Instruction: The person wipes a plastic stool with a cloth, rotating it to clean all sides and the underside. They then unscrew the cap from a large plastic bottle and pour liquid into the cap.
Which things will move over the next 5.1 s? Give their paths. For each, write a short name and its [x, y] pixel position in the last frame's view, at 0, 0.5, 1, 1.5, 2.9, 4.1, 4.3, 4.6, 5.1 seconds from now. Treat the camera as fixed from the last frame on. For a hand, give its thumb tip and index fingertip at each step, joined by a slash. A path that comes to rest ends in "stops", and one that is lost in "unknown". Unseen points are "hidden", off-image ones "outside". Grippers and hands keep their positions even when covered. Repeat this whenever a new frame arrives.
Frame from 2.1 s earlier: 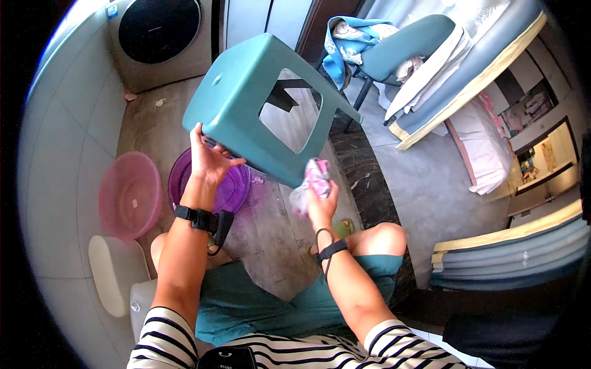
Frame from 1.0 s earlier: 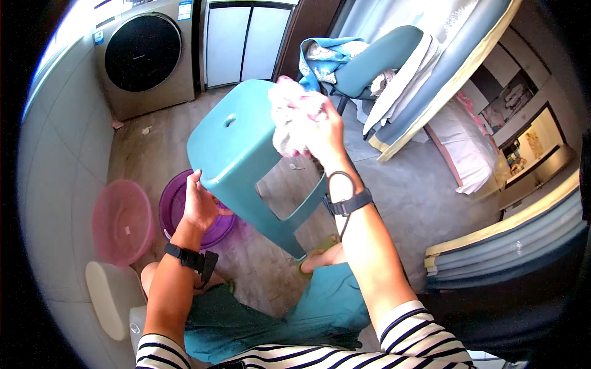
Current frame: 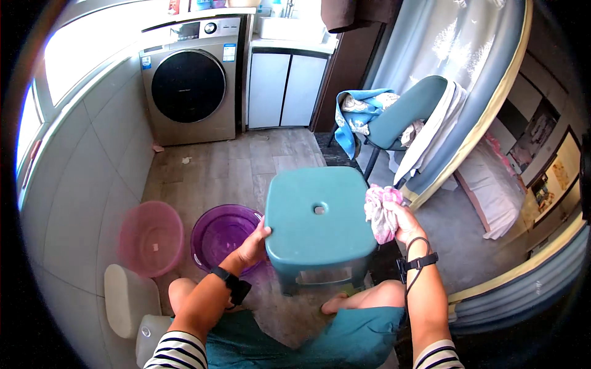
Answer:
teal plastic stool: [319, 224] [282, 218] [286, 222] [301, 216] [332, 246] [334, 239] [327, 247] [323, 246] [332, 244]
pink and white cloth: [381, 211] [333, 205] [341, 237] [368, 221] [306, 234] [300, 260] [328, 221] [330, 221] [356, 201]
left hand: [270, 228]/[272, 213] [232, 223]/[237, 221] [239, 213]/[225, 207] [259, 224]/[253, 208] [278, 279]/[287, 250] [279, 284]/[294, 256] [282, 283]/[291, 262] [280, 280]/[291, 260] [282, 277]/[293, 261]
right hand: [385, 201]/[374, 194] [338, 202]/[332, 189] [338, 226]/[333, 226] [376, 206]/[367, 201] [320, 255]/[305, 231] [305, 282]/[294, 272] [339, 233]/[328, 224] [334, 234]/[322, 226] [358, 203]/[358, 191]

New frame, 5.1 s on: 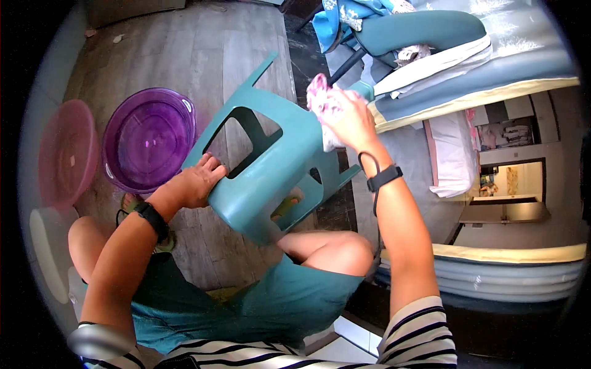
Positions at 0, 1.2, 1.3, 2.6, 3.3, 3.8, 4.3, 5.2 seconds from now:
teal plastic stool: [275, 157] [272, 149] [272, 150] [287, 153] [283, 154] stops
pink and white cloth: [324, 107] [332, 162] [333, 163] [344, 103] [334, 106] [348, 106] [344, 105] [330, 109]
left hand: [207, 196]/[222, 174] [199, 189]/[214, 166] [199, 188]/[214, 164] [235, 159]/[214, 126] [232, 161]/[212, 127] [233, 162]/[214, 127] [231, 160]/[211, 125] [229, 159]/[209, 126]
right hand: [326, 111]/[330, 94] [331, 150]/[323, 148] [331, 151]/[323, 150] [343, 97]/[349, 92] [332, 99]/[339, 94] [348, 97]/[356, 96] [348, 92]/[357, 90] [336, 89]/[333, 92]

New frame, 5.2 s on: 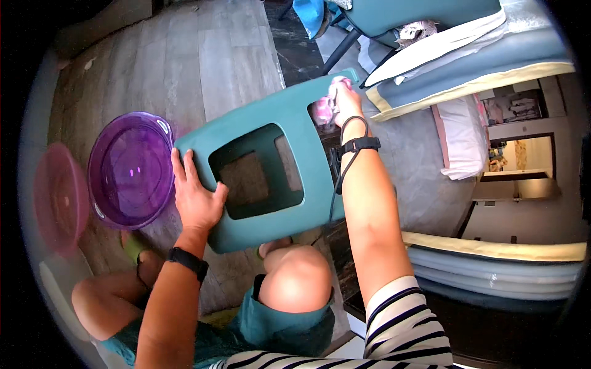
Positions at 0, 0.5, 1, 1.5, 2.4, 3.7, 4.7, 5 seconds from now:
teal plastic stool: [272, 166] [279, 167] [272, 171] [264, 170] [270, 166] [281, 168] [281, 173] [275, 182]
pink and white cloth: [329, 104] [344, 118] [329, 109] [289, 156] [310, 193] [447, 165] [242, 210] [274, 190]
left hand: [216, 184]/[187, 150] [224, 183]/[194, 149] [218, 180]/[188, 148] [221, 176]/[191, 147] [230, 184]/[225, 156] [237, 232]/[225, 186] [219, 183]/[233, 170] [216, 184]/[233, 175]
right hand: [333, 80]/[330, 83] [370, 93]/[363, 94] [357, 90]/[354, 84] [317, 180]/[323, 158] [325, 217]/[325, 195] [463, 168]/[465, 149] [249, 240]/[231, 211] [280, 207]/[268, 189]

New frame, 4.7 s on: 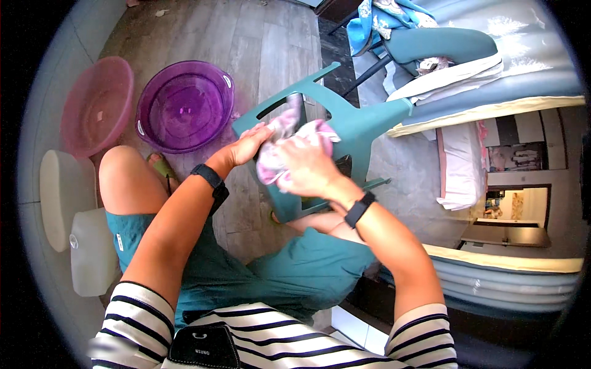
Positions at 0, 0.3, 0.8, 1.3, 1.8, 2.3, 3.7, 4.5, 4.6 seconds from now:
teal plastic stool: [319, 138] [313, 143] [322, 137] [314, 144] [316, 142] [310, 141] [349, 68] [351, 55] [353, 56]
pink and white cloth: [291, 148] [318, 140] [290, 153] [343, 124] [392, 109] [346, 129] [368, 147] [380, 149] [392, 146]
left hand: [271, 130]/[278, 129] [271, 128]/[278, 133] [258, 129]/[271, 133] [279, 170]/[270, 143] [276, 171]/[268, 143] [278, 160]/[269, 138] [302, 99]/[294, 109] [261, 62]/[275, 88] [259, 60]/[275, 85]
right hand: [286, 175]/[281, 147] [318, 154]/[313, 139] [271, 172]/[271, 159] [345, 129]/[352, 119] [393, 105]/[404, 98] [343, 136]/[351, 119] [372, 148]/[392, 133] [385, 151]/[404, 140] [396, 148]/[418, 140]

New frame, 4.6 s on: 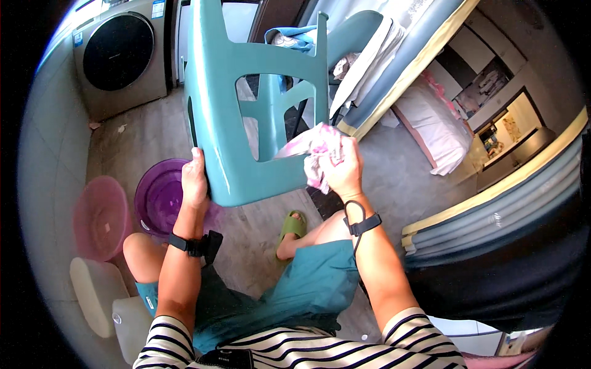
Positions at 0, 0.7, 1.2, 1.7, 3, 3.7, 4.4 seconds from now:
teal plastic stool: [254, 109] [255, 115] [264, 124] [262, 162] [246, 174] [253, 177] [260, 173]
pink and white cloth: [318, 154] [355, 145] [317, 175] [298, 195] [248, 217] [251, 217] [254, 222]
left hand: [195, 147]/[216, 158] [187, 148]/[211, 158] [204, 155]/[226, 163] [217, 180]/[231, 188] [225, 201]/[203, 189] [230, 200]/[207, 188] [238, 204]/[216, 190]
right hand: [323, 154]/[335, 137] [372, 145]/[377, 129] [317, 172]/[323, 152] [293, 185]/[299, 174] [233, 222]/[235, 209] [243, 222]/[245, 211] [243, 226]/[244, 214]

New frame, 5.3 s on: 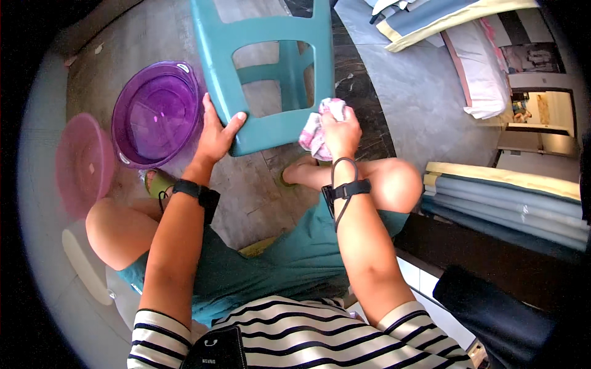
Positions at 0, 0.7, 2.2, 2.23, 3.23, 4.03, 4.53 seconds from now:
teal plastic stool: [268, 74] [265, 74] [270, 62] [271, 61] [280, 67] [295, 93] [286, 93]
pink and white cloth: [321, 128] [294, 136] [296, 142] [296, 141] [293, 135] [374, 109] [328, 124]
left hand: [238, 114]/[205, 96] [238, 115]/[203, 97] [224, 99]/[204, 79] [221, 97]/[205, 78] [271, 129]/[255, 114] [262, 135]/[254, 136] [258, 136]/[251, 138]
right hand: [315, 115]/[326, 112] [287, 133]/[299, 123] [297, 126]/[310, 112] [294, 127]/[307, 114] [292, 132]/[301, 114] [373, 97]/[384, 93] [335, 114]/[349, 104]

